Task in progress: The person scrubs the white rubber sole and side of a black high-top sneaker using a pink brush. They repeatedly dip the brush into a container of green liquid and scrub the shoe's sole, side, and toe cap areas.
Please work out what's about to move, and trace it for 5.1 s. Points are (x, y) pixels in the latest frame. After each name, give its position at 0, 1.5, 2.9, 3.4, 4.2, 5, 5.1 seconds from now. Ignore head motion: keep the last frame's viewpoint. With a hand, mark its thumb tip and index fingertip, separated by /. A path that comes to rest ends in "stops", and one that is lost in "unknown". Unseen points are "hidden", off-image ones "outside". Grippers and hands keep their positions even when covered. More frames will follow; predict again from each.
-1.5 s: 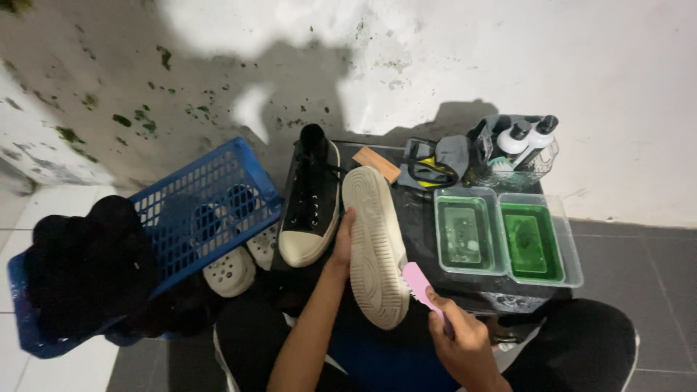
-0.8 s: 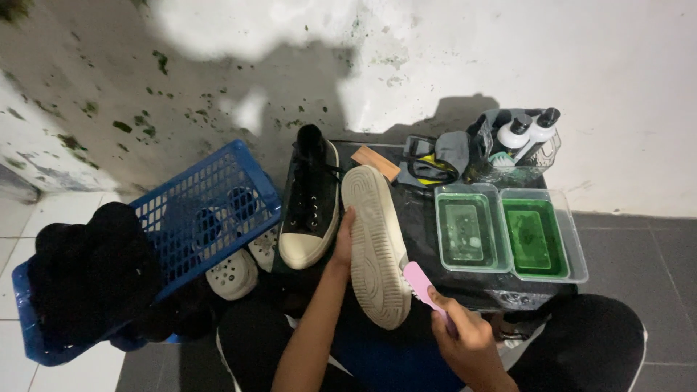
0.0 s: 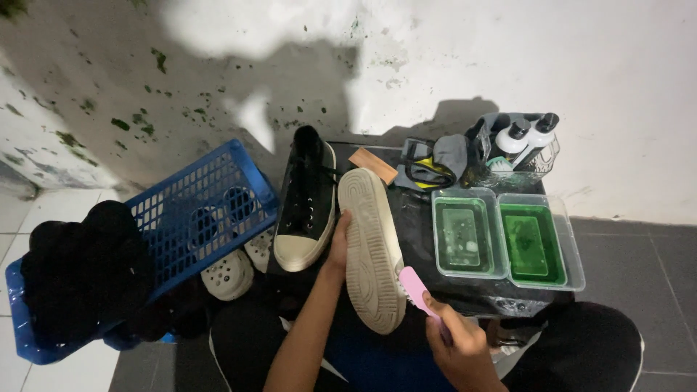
pink scrub brush: (419, 295) (418, 282) (422, 294) (415, 277) (414, 293) (411, 283) (411, 295)
left hand: (349, 212)/(373, 215) (347, 204)/(371, 207) (345, 203)/(365, 198) (344, 206)/(368, 204) (349, 206)/(374, 207) (348, 204)/(373, 207) (340, 205)/(361, 201)
right hand: (432, 319)/(426, 297) (429, 304)/(422, 282) (431, 320)/(427, 294) (425, 300)/(419, 279) (427, 321)/(421, 296) (420, 302)/(414, 288) (423, 319)/(415, 297)

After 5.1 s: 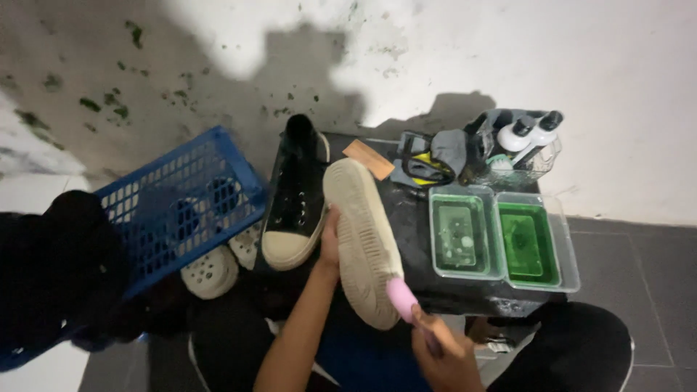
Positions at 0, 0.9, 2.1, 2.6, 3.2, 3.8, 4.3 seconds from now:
black high-top sneaker with white sole: (364, 243) (368, 241) (368, 236) (373, 234) stops
pink scrub brush: (408, 306) (412, 308) (412, 287) (412, 257) (414, 269) (418, 262) (405, 231)
left hand: (334, 207)/(356, 202) (340, 203)/(363, 199) (342, 201)/(357, 193) (343, 201)/(362, 193) (346, 199)/(358, 192) (348, 194)/(365, 190) (350, 198)/(369, 195)
right hand: (420, 331)/(413, 308) (422, 333)/(418, 310) (421, 308)/(416, 291) (420, 279)/(416, 261) (425, 292)/(420, 274) (425, 284)/(420, 273) (420, 252)/(415, 243)

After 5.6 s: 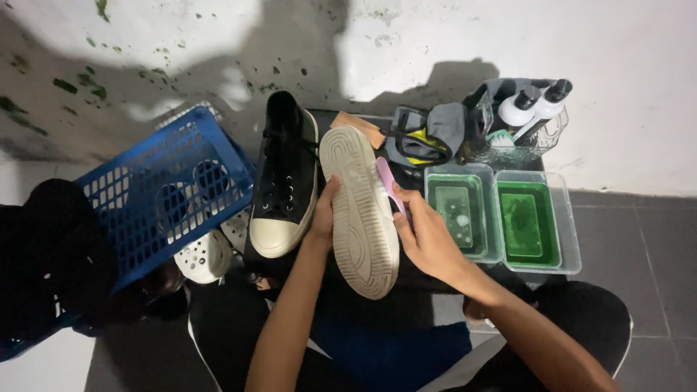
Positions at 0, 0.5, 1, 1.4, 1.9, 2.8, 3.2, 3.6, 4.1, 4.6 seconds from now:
pink scrub brush: (391, 187) (392, 196) (392, 199) (391, 199) (392, 201) (396, 218) (394, 211) (389, 198) (393, 199) (397, 185)
right hand: (397, 215)/(393, 200) (400, 224)/(396, 210) (402, 226)/(398, 215) (401, 225)/(395, 214) (399, 226)/(396, 215) (411, 249)/(406, 239) (403, 234)/(401, 227) (409, 213)/(394, 205) (407, 214)/(397, 210) (405, 206)/(398, 201)

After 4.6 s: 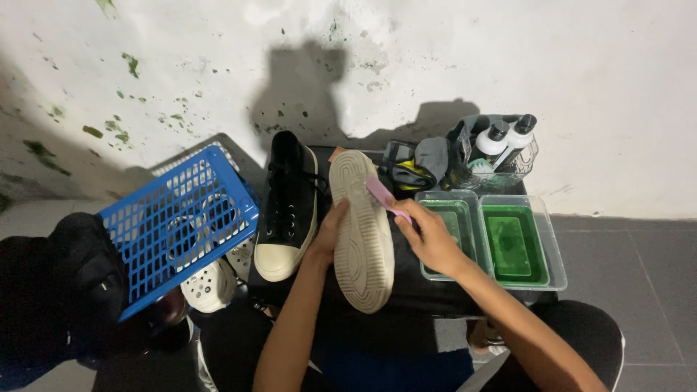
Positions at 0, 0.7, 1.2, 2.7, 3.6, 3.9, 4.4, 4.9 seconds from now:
black high-top sneaker with white sole: (362, 231) (367, 244) (398, 255) (361, 227) (373, 237) (371, 234) (375, 235) (369, 234)
pink scrub brush: (388, 200) (389, 218) (449, 168) (455, 206) (370, 215) (371, 254) (369, 253) (362, 257)
left hand: (348, 196)/(353, 190) (338, 205)/(370, 219) (368, 208)/(411, 219) (333, 220)/(372, 215) (339, 217)/(375, 211) (339, 214)/(368, 210) (337, 220)/(359, 218) (335, 214)/(364, 209)
right hand: (396, 219)/(389, 215) (381, 242)/(389, 227) (414, 201)/(420, 177) (472, 221)/(456, 198) (392, 239)/(373, 215) (391, 267)/(372, 255) (390, 269)/(371, 265) (383, 269)/(369, 265)

